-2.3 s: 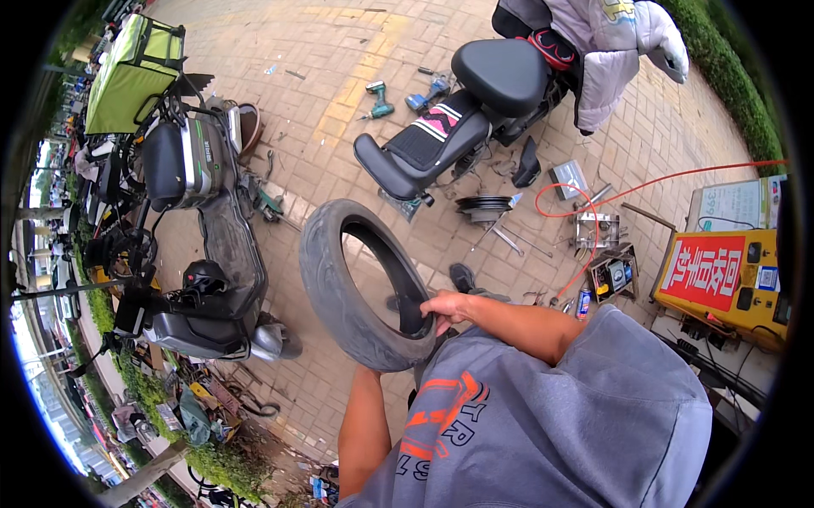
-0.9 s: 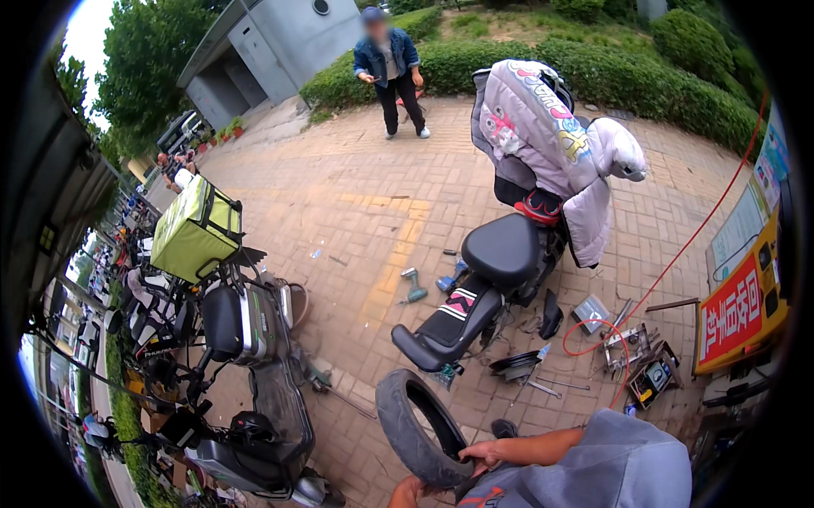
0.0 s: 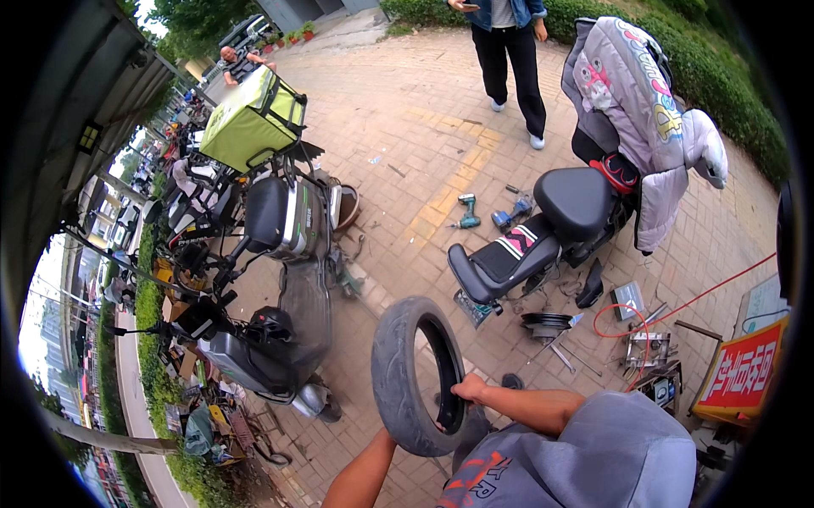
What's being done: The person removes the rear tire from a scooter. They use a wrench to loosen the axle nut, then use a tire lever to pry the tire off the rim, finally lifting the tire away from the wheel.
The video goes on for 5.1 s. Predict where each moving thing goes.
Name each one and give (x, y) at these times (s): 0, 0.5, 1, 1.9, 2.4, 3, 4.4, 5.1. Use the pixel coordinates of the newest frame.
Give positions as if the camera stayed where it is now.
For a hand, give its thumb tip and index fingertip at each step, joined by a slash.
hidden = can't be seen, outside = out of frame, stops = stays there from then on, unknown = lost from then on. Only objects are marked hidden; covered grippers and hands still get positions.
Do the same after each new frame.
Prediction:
worn black scooter tire: (418, 376) (421, 362) (424, 364) (421, 376) (412, 360) (434, 362) (414, 375) (372, 395)
left hand: (417, 393)/(431, 398) (418, 385)/(432, 393) (418, 388)/(432, 397) (423, 385)/(435, 392) (414, 381)/(427, 388) (418, 386)/(432, 393) (403, 427)/(375, 416) (345, 446)/(311, 422)
right hand: (452, 390)/(458, 391) (464, 404)/(462, 407) (463, 406)/(462, 409) (433, 385)/(438, 385) (445, 398)/(449, 397) (457, 406)/(459, 408) (467, 387)/(476, 384) (417, 400)/(437, 410)

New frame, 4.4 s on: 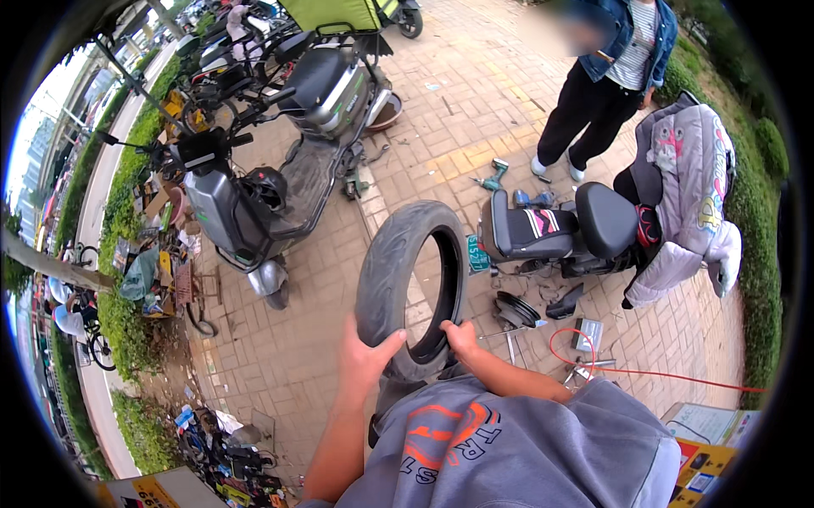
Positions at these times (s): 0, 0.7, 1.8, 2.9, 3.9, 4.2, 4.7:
worn black scooter tire: (412, 290) (364, 289) hidden (235, 320) stops
left hand: (398, 334)/(369, 311) (326, 330)/(294, 291) (173, 352)/(169, 356) (350, 459)/(360, 433) outside outside outside
right hand: (442, 328)/(449, 331) (395, 317)/(403, 337) (425, 307)/(434, 304) (350, 444)/(341, 434) (358, 411)/(363, 407) (282, 461)/(285, 457) (273, 498)/(275, 495)

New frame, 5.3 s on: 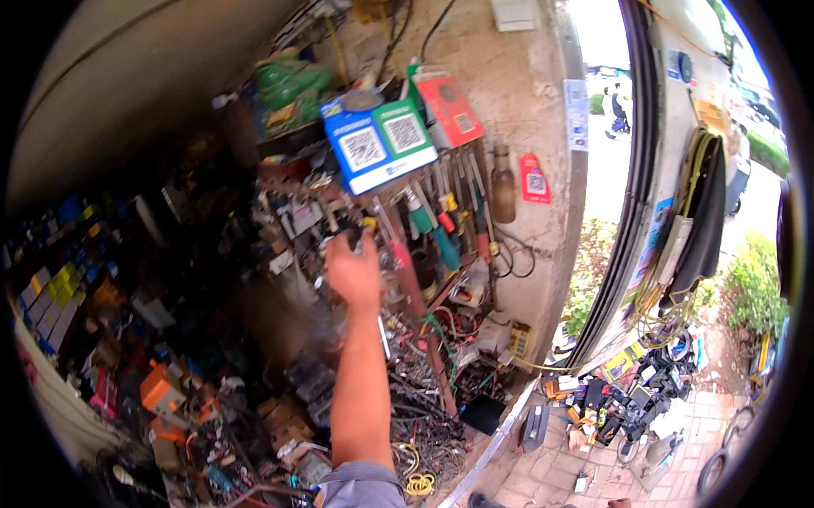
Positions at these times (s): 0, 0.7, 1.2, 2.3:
left hand: (364, 232)/(351, 235) (416, 293)/(415, 288) unknown
right hand: (609, 503)/(610, 504) outside unknown

